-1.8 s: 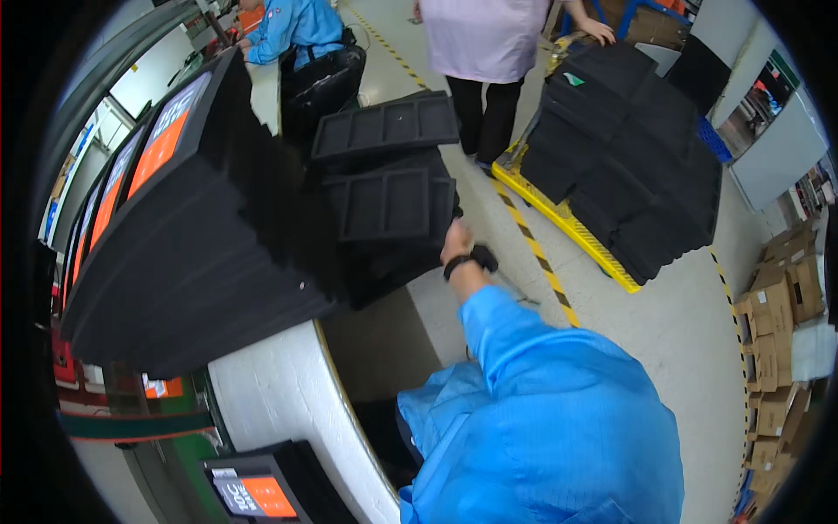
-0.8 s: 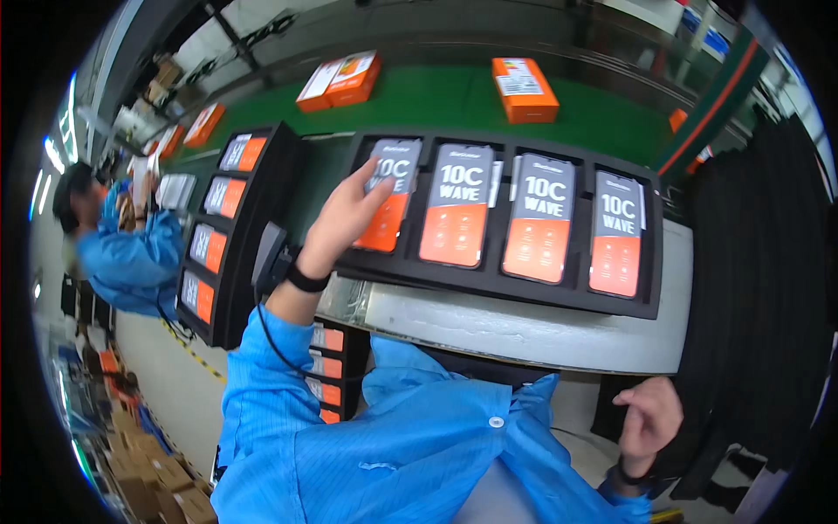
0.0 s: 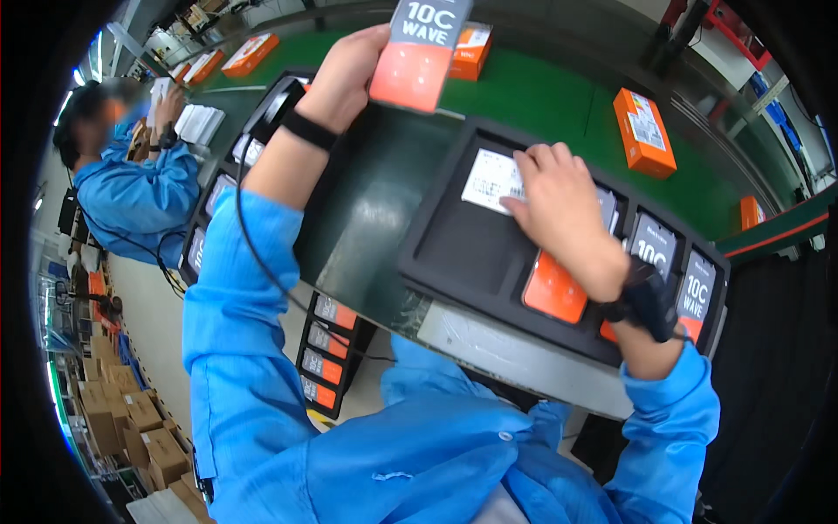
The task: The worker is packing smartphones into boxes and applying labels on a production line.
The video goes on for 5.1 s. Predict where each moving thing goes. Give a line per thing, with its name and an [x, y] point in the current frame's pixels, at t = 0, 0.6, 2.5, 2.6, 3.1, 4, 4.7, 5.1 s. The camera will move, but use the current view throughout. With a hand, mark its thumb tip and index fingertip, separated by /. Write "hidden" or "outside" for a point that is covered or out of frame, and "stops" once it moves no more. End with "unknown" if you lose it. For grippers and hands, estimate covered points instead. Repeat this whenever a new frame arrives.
10C Wave smartphone: [422, 46] [443, 47] hidden hidden hidden hidden hidden hidden
10C Wave smartphone: [566, 269] [566, 269] [566, 269] [566, 269] [566, 269] [566, 269] [552, 243] [538, 219]
white barcode label: [492, 181] [479, 183] [593, 170] [596, 176] [522, 48] [580, 97] stops
orange phone box (lid): [470, 50] [470, 50] [506, 40] [569, 94] stops
left hand: [397, 32]/[420, 34] [419, 30]/[416, 38] [454, 36]/[461, 41] [454, 32]/[463, 35] [505, 52]/[500, 54] [503, 204]/[506, 198] [532, 204]/[537, 201] [506, 208]/[516, 197]
right hand: [515, 196]/[528, 167] [506, 239]/[507, 216] [595, 208]/[600, 191] [596, 207]/[601, 189] [643, 159]/[654, 138] [641, 155]/[637, 150] [641, 159]/[636, 157] [619, 179]/[616, 180]

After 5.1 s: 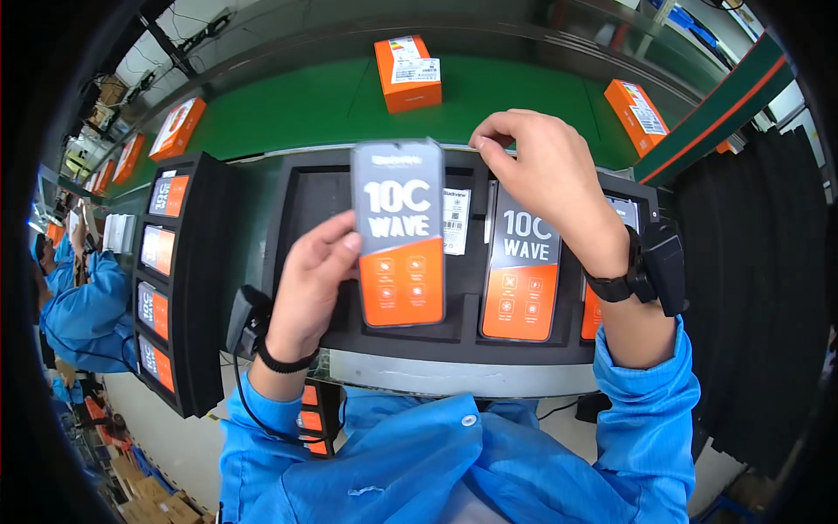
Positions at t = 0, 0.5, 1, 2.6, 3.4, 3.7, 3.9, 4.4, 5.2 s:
10C Wave smartphone: [399, 233] [392, 231] [383, 229] [301, 207] [169, 98] [183, 106] [197, 107] stops
white barcode label: [454, 220] hidden hidden hidden [486, 187] [537, 173] [567, 184] [520, 163] [495, 165]
orange phone box (lid): [185, 127] [185, 127] [185, 127] [185, 127] [185, 127] [185, 127] [185, 127] [185, 127] [219, 103]
left hand: [359, 236]/[377, 215] [369, 225]/[387, 203] [370, 217]/[385, 192] [319, 195]/[335, 171] [160, 101]/[163, 97] [169, 104]/[169, 103] [184, 103]/[186, 102] [191, 104]/[195, 103] [258, 109]/[252, 83]
right hand: [491, 145]/[491, 147] [473, 241]/[468, 199] [462, 235]/[451, 178] unknown

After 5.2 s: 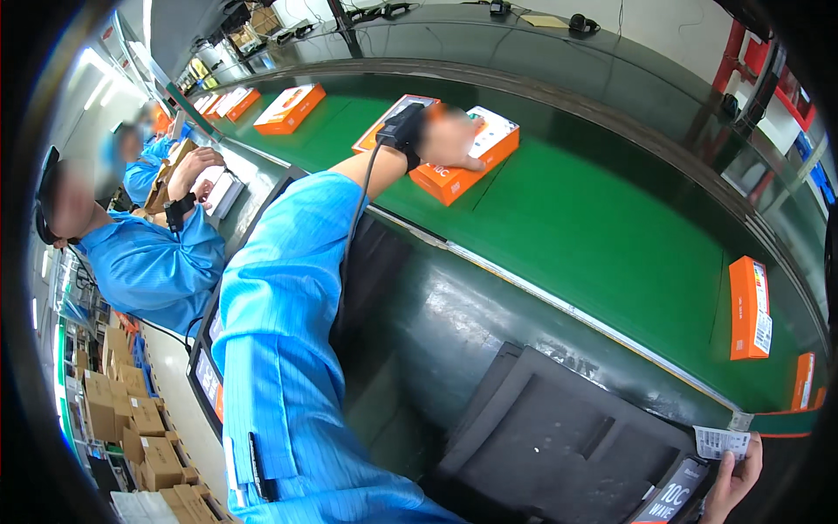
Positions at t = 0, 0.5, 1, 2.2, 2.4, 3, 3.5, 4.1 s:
white barcode label: [721, 444] [719, 443] [715, 441] hidden hidden [778, 326] [744, 333] [744, 333]
orange phone box (lid): [469, 155] [412, 116] [423, 130] [662, 192] [698, 247] [720, 309] [742, 323] [742, 323]
orange box base: [390, 128] [390, 128] [410, 165] hidden hidden hidden hidden hidden
left hand: [480, 165]/[476, 120] [412, 112]/[410, 85] [432, 130]/[425, 92] [647, 138]/[664, 163] [699, 202]/[698, 206] [730, 266]/[728, 264] [764, 277]/[767, 269] [592, 497]/[608, 479]

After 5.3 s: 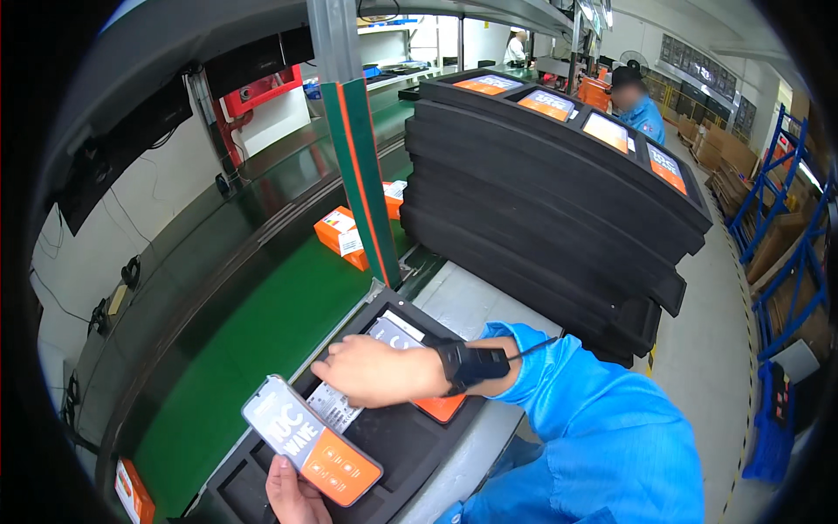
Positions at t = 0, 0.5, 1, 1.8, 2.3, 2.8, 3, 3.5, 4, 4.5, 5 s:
10C Wave smartphone: [312, 440] [312, 437] [320, 448] [348, 382] [360, 354] [361, 364] [362, 361] [360, 366] [357, 364] [369, 366] [374, 371]
left hand: [286, 460]/[303, 446] [273, 450]/[299, 438] [282, 457]/[308, 447] [312, 386]/[333, 380] [327, 352]/[353, 348] [328, 360]/[351, 354] [328, 358]/[352, 353] [327, 362]/[350, 357] [324, 360]/[346, 355] [338, 362]/[360, 360] [339, 365]/[363, 364]
right hand: [351, 385]/[330, 368] [359, 392]/[342, 378] [362, 409]/[330, 389] [378, 330]/[358, 324] [393, 301]/[377, 298] [397, 310]/[383, 306] [405, 311]/[387, 298] [402, 312]/[387, 301] [404, 314]/[389, 303] [405, 316]/[389, 302] [390, 283]/[379, 276]

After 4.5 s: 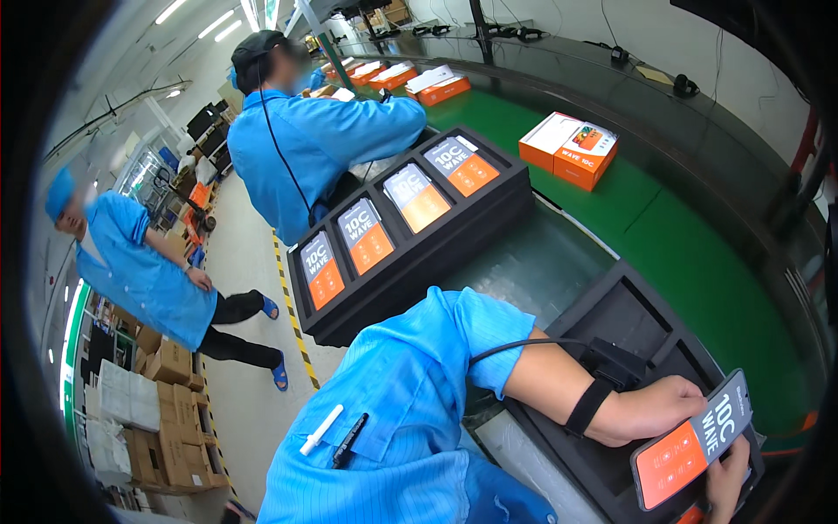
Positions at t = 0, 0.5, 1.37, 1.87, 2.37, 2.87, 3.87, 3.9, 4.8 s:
10C Wave smartphone: [694, 440] [689, 446] [688, 435] [689, 433] [695, 407] [606, 144] hidden hidden hidden
white barcode label: hidden hidden [770, 415] [759, 428] [741, 446] [706, 434] [712, 440] [712, 440] [708, 449]
orange phone box (lid): [585, 156] [585, 156] [585, 156] [585, 156] [585, 156] [585, 156] [727, 206] [713, 198] [700, 227]
left hand: [706, 406]/[701, 428] [702, 407]/[696, 431] [698, 403]/[693, 422] [699, 401]/[696, 417] [701, 360]/[706, 380] [593, 124]/[597, 129] [672, 196]/[677, 155] [663, 184]/[664, 147] [660, 198]/[653, 163]
right hand: [708, 450]/[724, 429] [741, 432]/[748, 417] [762, 430]/[764, 410] unknown

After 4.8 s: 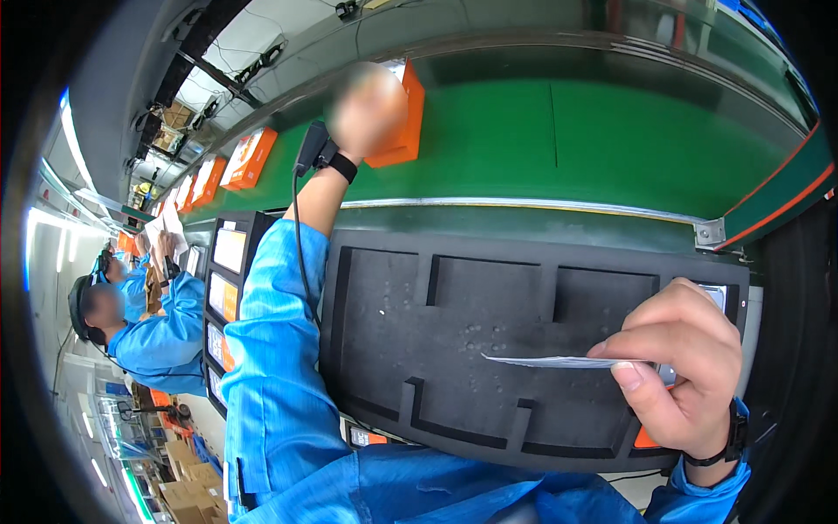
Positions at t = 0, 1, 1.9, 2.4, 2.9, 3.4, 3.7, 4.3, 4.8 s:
black foam tray: [517, 347] [517, 347] [517, 347] [517, 347] [496, 314] [467, 299] stops
10C Wave smartphone: [678, 371] [678, 371] [678, 371] [678, 371] [678, 371] [627, 343] [634, 332] [253, 158] [255, 138]
white barcode label: [563, 362] [648, 266] [482, 114] stops
white barcode label: hidden hidden hidden hidden hidden [594, 286] [594, 286] [608, 341] [587, 267]
orange phone box (lid): [394, 114] [428, 98] [472, 114] stops
left hand: [397, 110]/[374, 87] [406, 90]/[420, 89] [422, 122]/[434, 113] [369, 244]/[387, 192] [348, 291]/[372, 247] [597, 334]/[608, 338] [603, 327]/[618, 330] [238, 144]/[253, 133] [239, 130]/[245, 129]
right hand: [615, 369]/[608, 352] [683, 274]/[678, 258] [534, 71]/[539, 43] [735, 321]/[744, 283] [669, 418]/[700, 364] [674, 407]/[691, 360] [706, 376]/[708, 333] [641, 357]/[651, 314] [619, 287]/[640, 235]

